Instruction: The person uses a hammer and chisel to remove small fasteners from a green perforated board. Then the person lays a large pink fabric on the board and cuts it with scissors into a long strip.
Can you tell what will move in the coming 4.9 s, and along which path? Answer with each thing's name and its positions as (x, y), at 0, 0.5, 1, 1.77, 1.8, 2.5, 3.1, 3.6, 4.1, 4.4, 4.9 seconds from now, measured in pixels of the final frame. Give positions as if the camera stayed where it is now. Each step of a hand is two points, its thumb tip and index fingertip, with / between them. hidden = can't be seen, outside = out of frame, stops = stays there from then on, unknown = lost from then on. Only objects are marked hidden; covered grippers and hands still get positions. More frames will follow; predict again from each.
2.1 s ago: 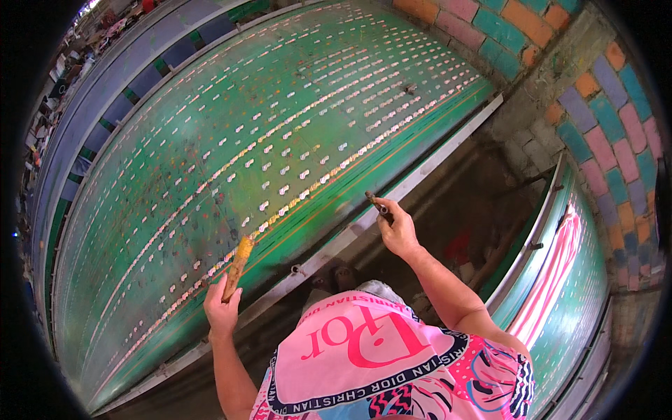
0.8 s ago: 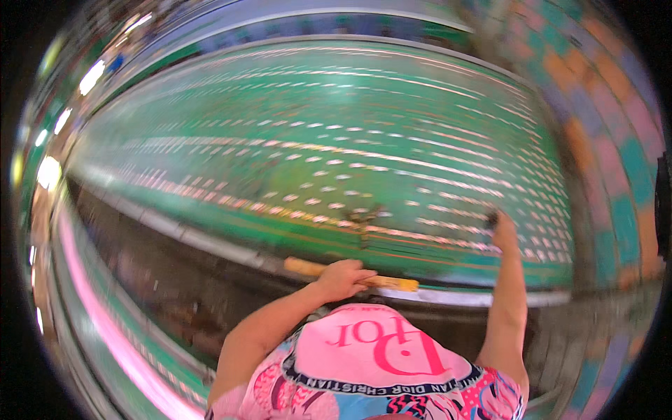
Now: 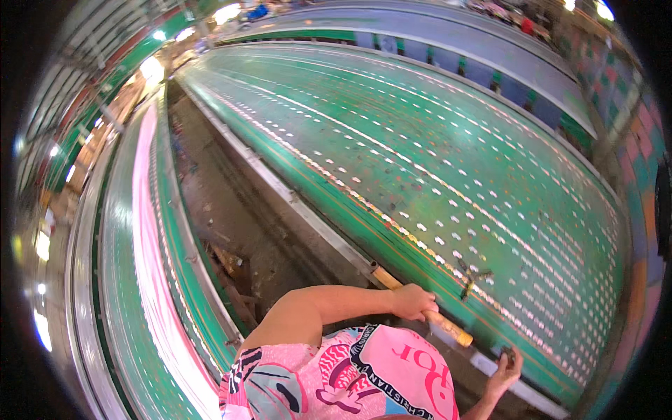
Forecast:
yellow wooden stick: (422, 307) (419, 309) (419, 308) (411, 303) (409, 299) stops
Y-shaped metal socket wrench: (469, 279) (469, 279) (469, 279) (469, 279) (469, 279) (469, 279) (473, 274) (502, 345) (453, 366) (453, 365) (447, 373)
small metal stopper clamp: (508, 355) (476, 348) (475, 346) (468, 357) (467, 356) (469, 352) hidden hidden (466, 349) stops
left hand: (420, 319)/(430, 310) (415, 320)/(428, 309) (413, 317)/(426, 307) (462, 353)/(475, 350) (464, 355)/(475, 351) (460, 347)/(473, 347) (461, 347)/(476, 340) (462, 343)/(467, 343) (457, 340)/(470, 341) stops
right hand: (503, 356)/(511, 349) (466, 356)/(477, 346) (464, 350)/(473, 340) (461, 357)/(454, 360) (460, 360)/(452, 361) (460, 356)/(465, 355) (460, 282)/(469, 274) (495, 343)/(508, 336) (443, 368)/(455, 362) (448, 364)/(459, 360) (444, 363)/(438, 363)

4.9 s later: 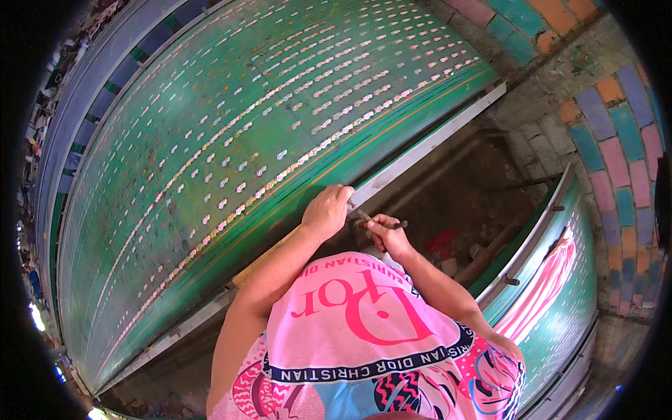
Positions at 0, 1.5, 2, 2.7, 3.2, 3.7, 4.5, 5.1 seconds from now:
yellow wooden stick: (275, 250) (279, 248) (290, 234) (287, 236) (289, 237) (289, 238) (303, 209) (404, 190)
Y-shaped metal socket wrench: (378, 225) (374, 219) (404, 211) (355, 213) (384, 192) (382, 232) (390, 208) (477, 242)
left hand: (343, 205)/(349, 191) (344, 207)/(350, 194) (331, 213)/(322, 210) (331, 219)/(323, 210) (332, 217)/(324, 209) (332, 220)/(325, 212) (307, 219)/(302, 200) (416, 235)/(436, 223)
right hand: (368, 222)/(366, 227) (362, 219)/(363, 230) (393, 204)/(392, 210) (345, 215)/(349, 212) (370, 190)/(373, 189) (361, 215)/(367, 208) (376, 204)/(373, 210) (441, 230)/(436, 228)

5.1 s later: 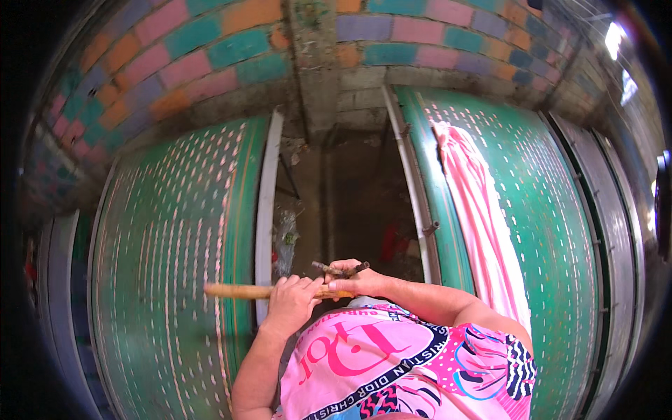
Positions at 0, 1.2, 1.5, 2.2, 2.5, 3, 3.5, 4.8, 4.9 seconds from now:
yellow wooden stick: (275, 292) (498, 181) (495, 164) (275, 353) (196, 239) (219, 213) (216, 198) (227, 172) (227, 172)
Y-shaped metal socket wrench: (342, 271) (483, 216) (468, 199) (252, 301) (204, 216) (232, 188) (227, 181) (206, 152) (206, 148)
long pink fabric: (483, 226) (483, 226) (500, 299) (505, 331) (501, 322) (515, 326) (505, 346) (524, 366) (524, 366)
left hand: (319, 303)/(320, 282) (465, 105)/(473, 100) (456, 157)/(469, 148) (465, 147)/(472, 148) (459, 156)/(472, 154) (465, 156)/(476, 153) (463, 169)/(481, 163) (311, 130)/(311, 126) (290, 127)/(287, 124)
right hand: (327, 283)/(327, 282) (475, 212)/(479, 217) (458, 197)/(464, 206) (267, 316)/(261, 320) (207, 227)/(197, 230) (234, 196)/(222, 201) (230, 193)/(224, 196) (224, 156)/(212, 164) (224, 151)/(211, 158)

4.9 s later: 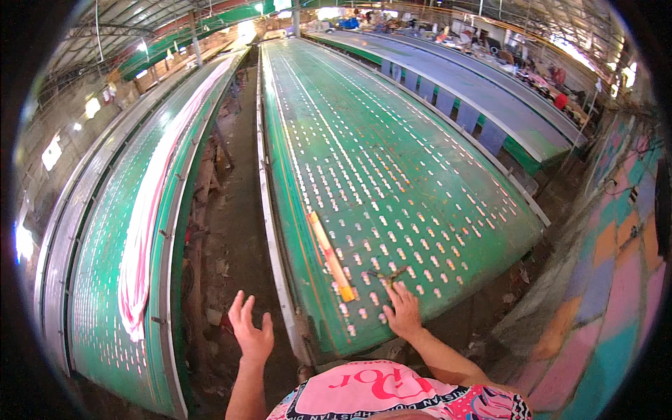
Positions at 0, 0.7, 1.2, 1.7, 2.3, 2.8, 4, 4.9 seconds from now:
left hand: (266, 318)/(253, 299) (389, 301)/(386, 279) (451, 271)/(450, 249) (488, 250)/(479, 233) (509, 226)/(498, 212) (508, 221)/(498, 212) (452, 171)/(440, 169) (408, 153)/(402, 157)
right hand: (386, 308)/(390, 286) (443, 306)/(449, 282) (489, 256)/(493, 235) (509, 254)/(507, 235) (531, 214)/(529, 203) (547, 212)/(545, 210) (515, 130)/(514, 127) (446, 82)/(445, 80)

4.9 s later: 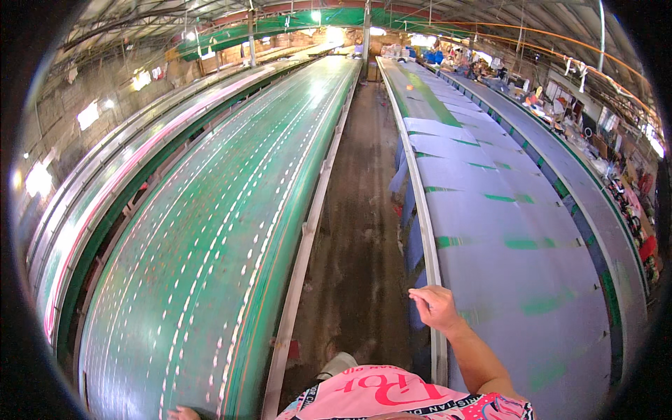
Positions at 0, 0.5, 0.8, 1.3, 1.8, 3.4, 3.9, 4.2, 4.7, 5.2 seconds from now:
black-handled scissors: hidden hidden (414, 97) (414, 97) (414, 97) hidden (332, 100) (316, 120) (286, 163) (253, 239)
left hand: (183, 400)/(167, 399) (242, 256)/(227, 253) (291, 185)/(280, 182) (272, 182)/(259, 184) (273, 172)/(261, 177) (327, 129)/(318, 133) (348, 150)/(341, 157) (371, 165)/(369, 173) (381, 188)/(379, 197) (410, 265)/(411, 280)
right hand: (416, 296)/(413, 292) (422, 191)/(420, 186) (451, 169)/(449, 165) (422, 129)/(422, 125) (412, 125)/(414, 120) (392, 93)/(393, 90) (330, 108)/(326, 109) (311, 129)/(308, 130) (279, 179)/(278, 181) (244, 257)/(249, 255)

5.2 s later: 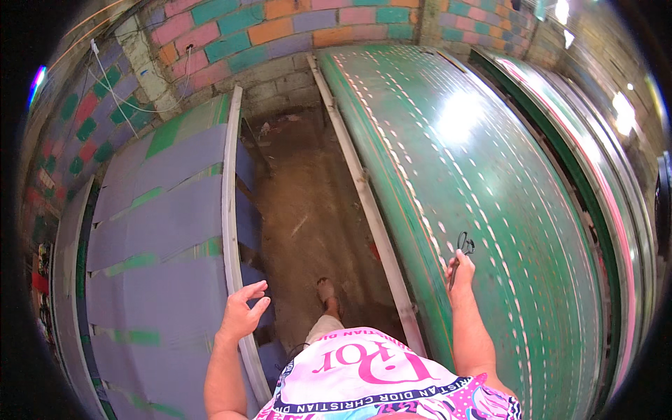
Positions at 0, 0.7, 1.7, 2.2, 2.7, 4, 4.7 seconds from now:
black-handled scissors: (460, 257) (468, 200) (368, 69) (370, 71) (368, 72) (366, 62) (347, 79)
left hand: (267, 301)/(264, 284) (271, 119)/(273, 112) (273, 58)/(275, 56) (309, 59)/(313, 61) (339, 72)/(342, 75) (393, 74)/(395, 76) (417, 66)/(420, 69)
right hand: (458, 251)/(457, 258) (465, 197)/(464, 204) (373, 80)/(375, 81) (367, 79)/(369, 81) (366, 82)/(369, 84) (366, 73)/(363, 74) (349, 90)/(345, 92)

